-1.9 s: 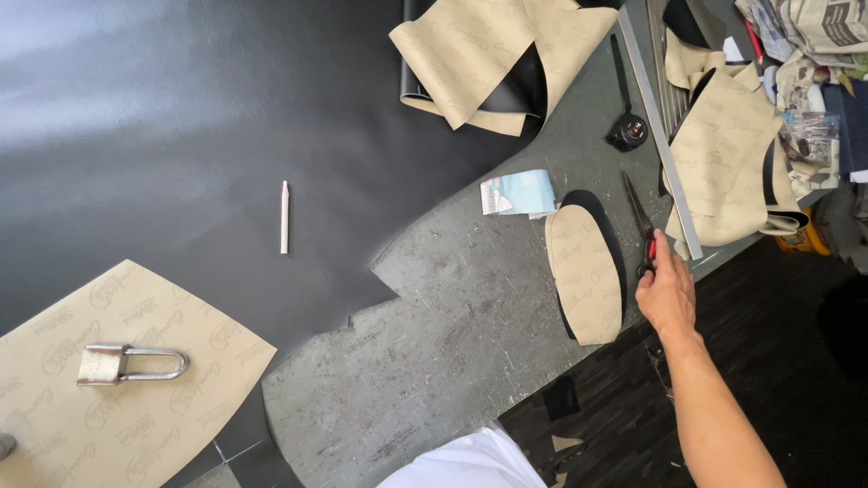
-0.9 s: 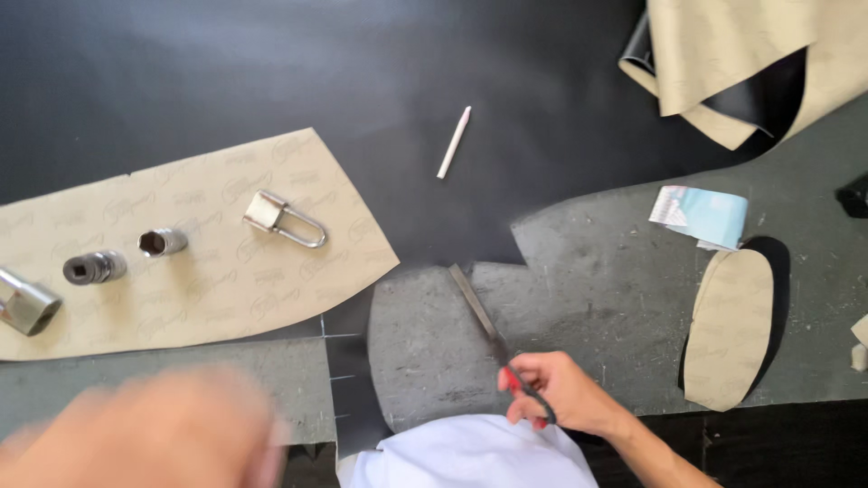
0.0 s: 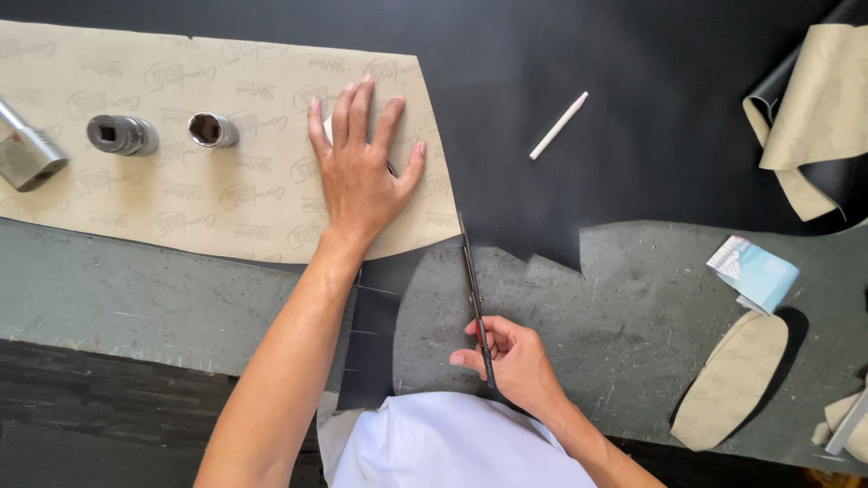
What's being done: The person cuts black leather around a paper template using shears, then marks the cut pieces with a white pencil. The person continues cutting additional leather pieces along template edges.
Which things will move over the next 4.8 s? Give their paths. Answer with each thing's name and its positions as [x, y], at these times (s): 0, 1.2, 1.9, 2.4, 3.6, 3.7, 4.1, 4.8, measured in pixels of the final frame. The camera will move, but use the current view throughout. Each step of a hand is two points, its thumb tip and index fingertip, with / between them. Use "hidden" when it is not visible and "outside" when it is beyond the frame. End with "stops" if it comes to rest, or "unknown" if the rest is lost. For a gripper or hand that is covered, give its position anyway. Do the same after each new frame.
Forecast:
shears with red and black handles: [476, 305] [455, 246] [444, 217] [433, 177] [480, 274] [493, 300] [541, 306] [533, 214]
left hand: [419, 147]/[400, 103] [400, 138]/[381, 88] [392, 150]/[379, 104] [393, 147]/[381, 104] [393, 158]/[376, 143] [403, 165]/[387, 148] [450, 242]/[449, 212] [464, 252]/[477, 252]
right hand: [454, 358]/[469, 340] [431, 300]/[448, 287] [420, 270]/[440, 262] [412, 226]/[428, 221] [478, 336]/[480, 323] [502, 367]/[499, 348] [556, 361]/[544, 337] [586, 254]/[562, 227]

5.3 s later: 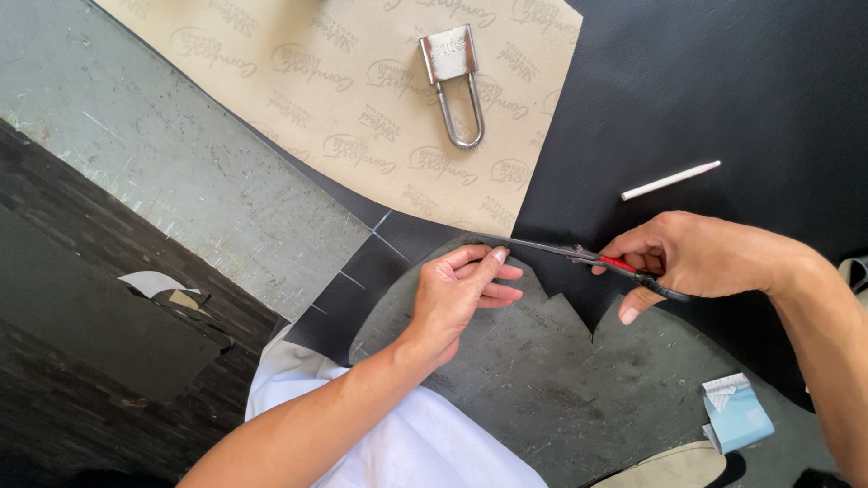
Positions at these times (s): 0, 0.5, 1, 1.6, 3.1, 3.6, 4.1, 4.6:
shears with red and black handles: [580, 255] [582, 260] [547, 260] [528, 256] [454, 251] [422, 242] [377, 218] [318, 189]
long black leather offcut strip: [355, 285] [355, 285] [355, 285] [376, 243] [328, 261] [303, 270] [286, 285] [261, 290]
small triangular beige leather scrap: hidden hidden [499, 266] [502, 329] stops
left hand: [500, 251]/[507, 257] [500, 255]/[509, 259] [498, 272]/[506, 279] [420, 279]/[395, 270] [377, 285]/[369, 284] [371, 306]/[366, 290] [353, 327]/[347, 309] [332, 343]/[324, 328]
right hand: [610, 323]/[602, 280] [607, 324]/[607, 290] [567, 324]/[565, 285] [544, 324]/[548, 284] [458, 317]/[471, 286] [426, 309]/[438, 278] [382, 289]/[403, 261] [320, 261]/[346, 232]

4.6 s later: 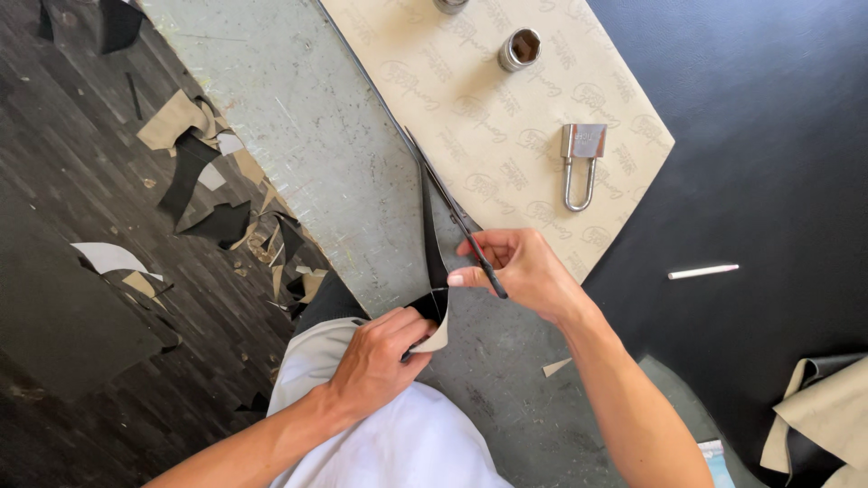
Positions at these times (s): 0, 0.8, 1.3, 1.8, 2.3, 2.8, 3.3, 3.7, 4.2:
shears with red and black handles: [458, 220] [415, 157] [393, 114] [373, 81] [346, 41] outside outside outside outside
long black leather offcut strip: [434, 291] [415, 288] [424, 294] [418, 282] [416, 279] [416, 276] [420, 276] [422, 274] [433, 251]
left hand: [427, 350]/[428, 335] [395, 359]/[395, 354] [405, 364]/[405, 363] [402, 371]/[411, 371] [402, 374]/[411, 362] [406, 367]/[418, 368] [422, 365]/[430, 367] [432, 363]/[440, 365] [401, 306]/[400, 298]
right hand: [452, 278]/[463, 258] [403, 222]/[419, 209] [377, 178]/[400, 171] [355, 144]/[381, 140] [323, 100]/[354, 106] [282, 59]/[315, 65] [251, 22]/[287, 38] outside/[273, 9] [248, 55]/[286, 52]

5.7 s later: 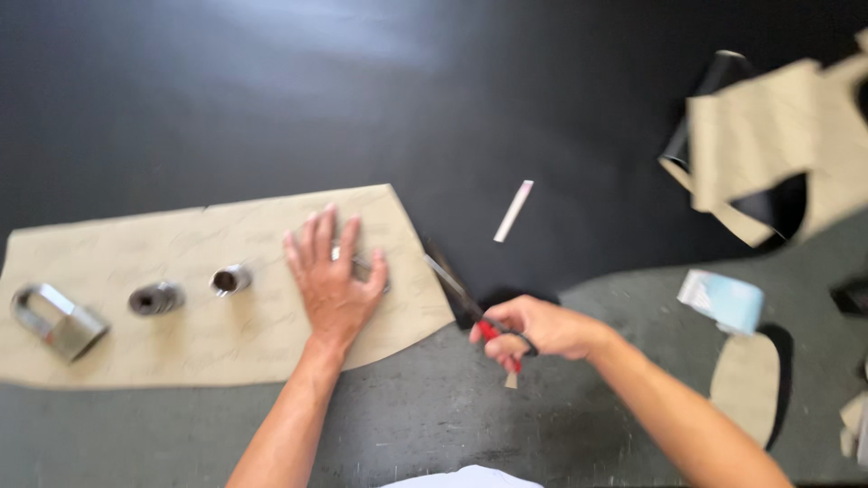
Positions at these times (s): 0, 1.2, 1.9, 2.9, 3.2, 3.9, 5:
shears with red and black handles: [472, 309] [447, 181] [396, 187] [303, 206] [306, 207] [234, 209] [106, 229]
left hand: [378, 253]/[355, 217] [371, 260]/[353, 222] [368, 259]/[348, 220] [363, 263]/[348, 232] [337, 270]/[323, 246] [73, 300]/[52, 270] [36, 310]/outside
right hand: [485, 352]/[475, 345] [477, 211]/[473, 195] [426, 219]/[427, 196] [342, 234]/[342, 207] [335, 237]/[329, 211] [251, 246]/[262, 219] [123, 268]/[143, 230]

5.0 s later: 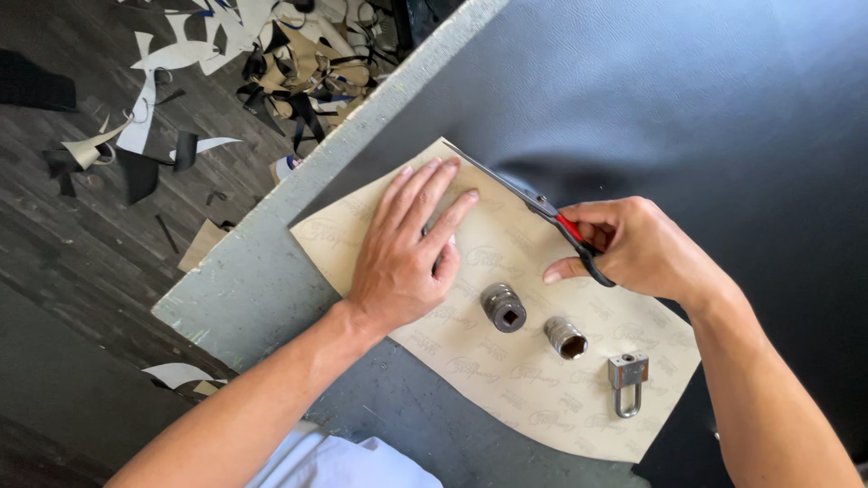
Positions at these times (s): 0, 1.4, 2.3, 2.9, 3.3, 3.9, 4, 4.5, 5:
shears with red and black handles: [540, 205] [296, 367] [245, 284] [239, 283] [240, 280] [263, 263] [277, 257] [279, 255] [302, 237]
left hand: [446, 237]/[473, 189] [329, 216]/[323, 199] [315, 224]/[312, 221] [307, 222]/[303, 222] [306, 223]/[301, 224] [300, 216]/[294, 219] [300, 215]/[295, 216] [294, 213]/[293, 214] [282, 201]/[284, 203]
right hand: [547, 275]/[559, 230] [244, 439]/[261, 399] [162, 308]/[189, 301] [143, 304]/[171, 307] [145, 299]/[167, 307] [183, 272]/[201, 272] [199, 269]/[215, 267] [193, 263]/[211, 270] [228, 244]/[241, 248]

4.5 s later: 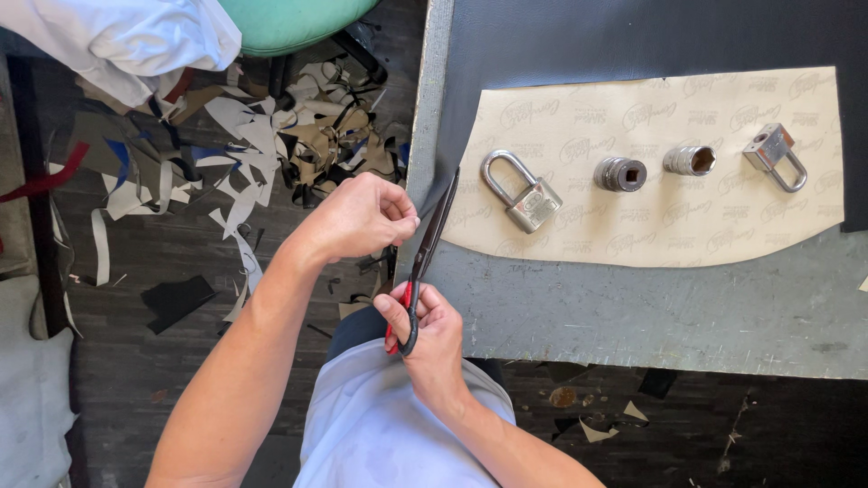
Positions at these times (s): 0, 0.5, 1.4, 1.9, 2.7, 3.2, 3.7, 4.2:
shears with red and black handles: [423, 260] [429, 236] [459, 193] [585, 106] [791, 264] outside outside outside
left hand: [411, 226]/[409, 229] [397, 225]/[398, 226] [391, 220]/[392, 221] [410, 225]/[406, 228] [585, 198]/[593, 163] outside [841, 248]/outside [818, 249]/[856, 222]
right hand: [380, 300]/[390, 301] [391, 271]/[397, 273] [423, 228]/[432, 230] [603, 163]/[603, 157] [780, 319]/[770, 296] [841, 383]/[838, 374] outside outside

